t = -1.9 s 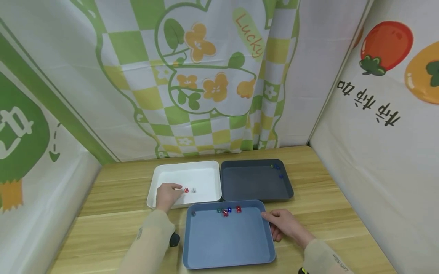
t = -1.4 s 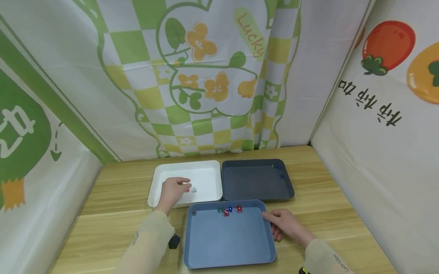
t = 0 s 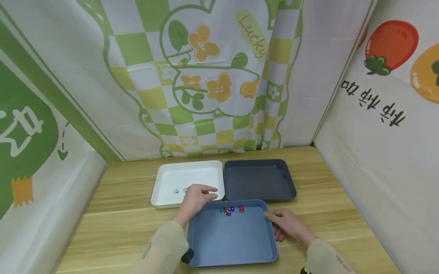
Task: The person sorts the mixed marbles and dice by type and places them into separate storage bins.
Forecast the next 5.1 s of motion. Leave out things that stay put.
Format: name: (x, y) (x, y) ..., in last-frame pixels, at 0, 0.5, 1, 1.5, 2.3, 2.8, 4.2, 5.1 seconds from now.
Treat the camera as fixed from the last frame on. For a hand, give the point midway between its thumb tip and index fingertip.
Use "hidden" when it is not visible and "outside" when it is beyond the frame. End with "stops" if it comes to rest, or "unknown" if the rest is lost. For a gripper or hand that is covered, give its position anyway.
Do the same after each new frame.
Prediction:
left hand: (212, 192) (218, 198) (221, 205) (223, 208) (223, 209) (223, 210) (224, 215) (226, 215)

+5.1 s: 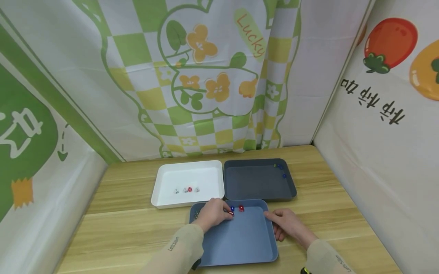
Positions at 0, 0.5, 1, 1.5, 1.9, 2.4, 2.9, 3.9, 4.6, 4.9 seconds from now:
translucent red die: (231, 213) (231, 212) (223, 204) (206, 190) (194, 184) (185, 180) (180, 179) (179, 181) (179, 183) (180, 185)
left hand: (226, 215) (226, 214) (218, 205) (202, 191) (189, 185) (181, 181) (176, 180) (175, 182) (175, 185) (176, 187)

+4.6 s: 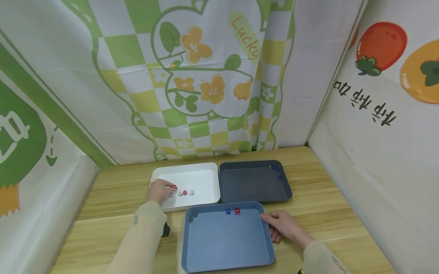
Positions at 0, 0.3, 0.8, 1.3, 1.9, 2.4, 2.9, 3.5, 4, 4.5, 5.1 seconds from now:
left hand: (170, 188) (171, 190) (171, 186) (181, 182) (184, 197) (186, 210) (187, 216) (187, 217) stops

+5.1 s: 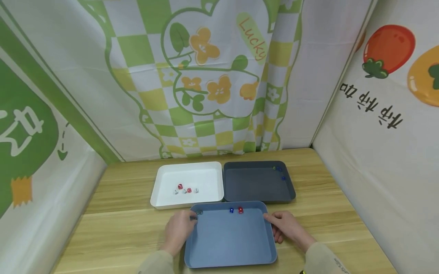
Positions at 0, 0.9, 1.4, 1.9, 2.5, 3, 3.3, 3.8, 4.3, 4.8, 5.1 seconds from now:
left hand: (191, 218) (196, 205) (203, 188) (213, 178) (222, 171) (226, 170) (228, 170) (229, 173) (231, 171) (237, 171) (239, 175)

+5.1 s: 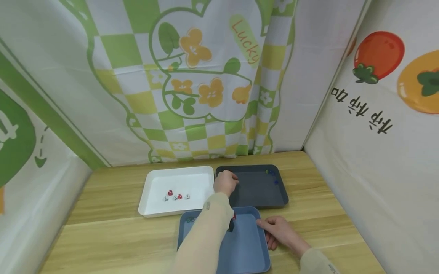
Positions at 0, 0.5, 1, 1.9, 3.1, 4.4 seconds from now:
left hand: (232, 179) (232, 184) (231, 184) (216, 168) (178, 210) (175, 239)

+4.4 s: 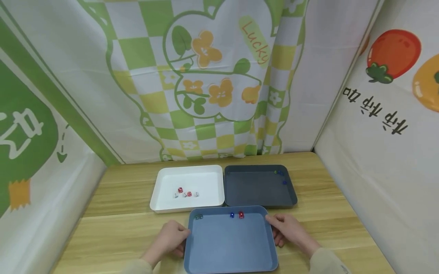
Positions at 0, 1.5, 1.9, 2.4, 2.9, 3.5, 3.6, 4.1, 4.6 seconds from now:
right hand: (259, 219) (202, 218) (197, 222) (194, 223) (191, 225) (190, 225) (190, 225) (189, 226) (194, 221)

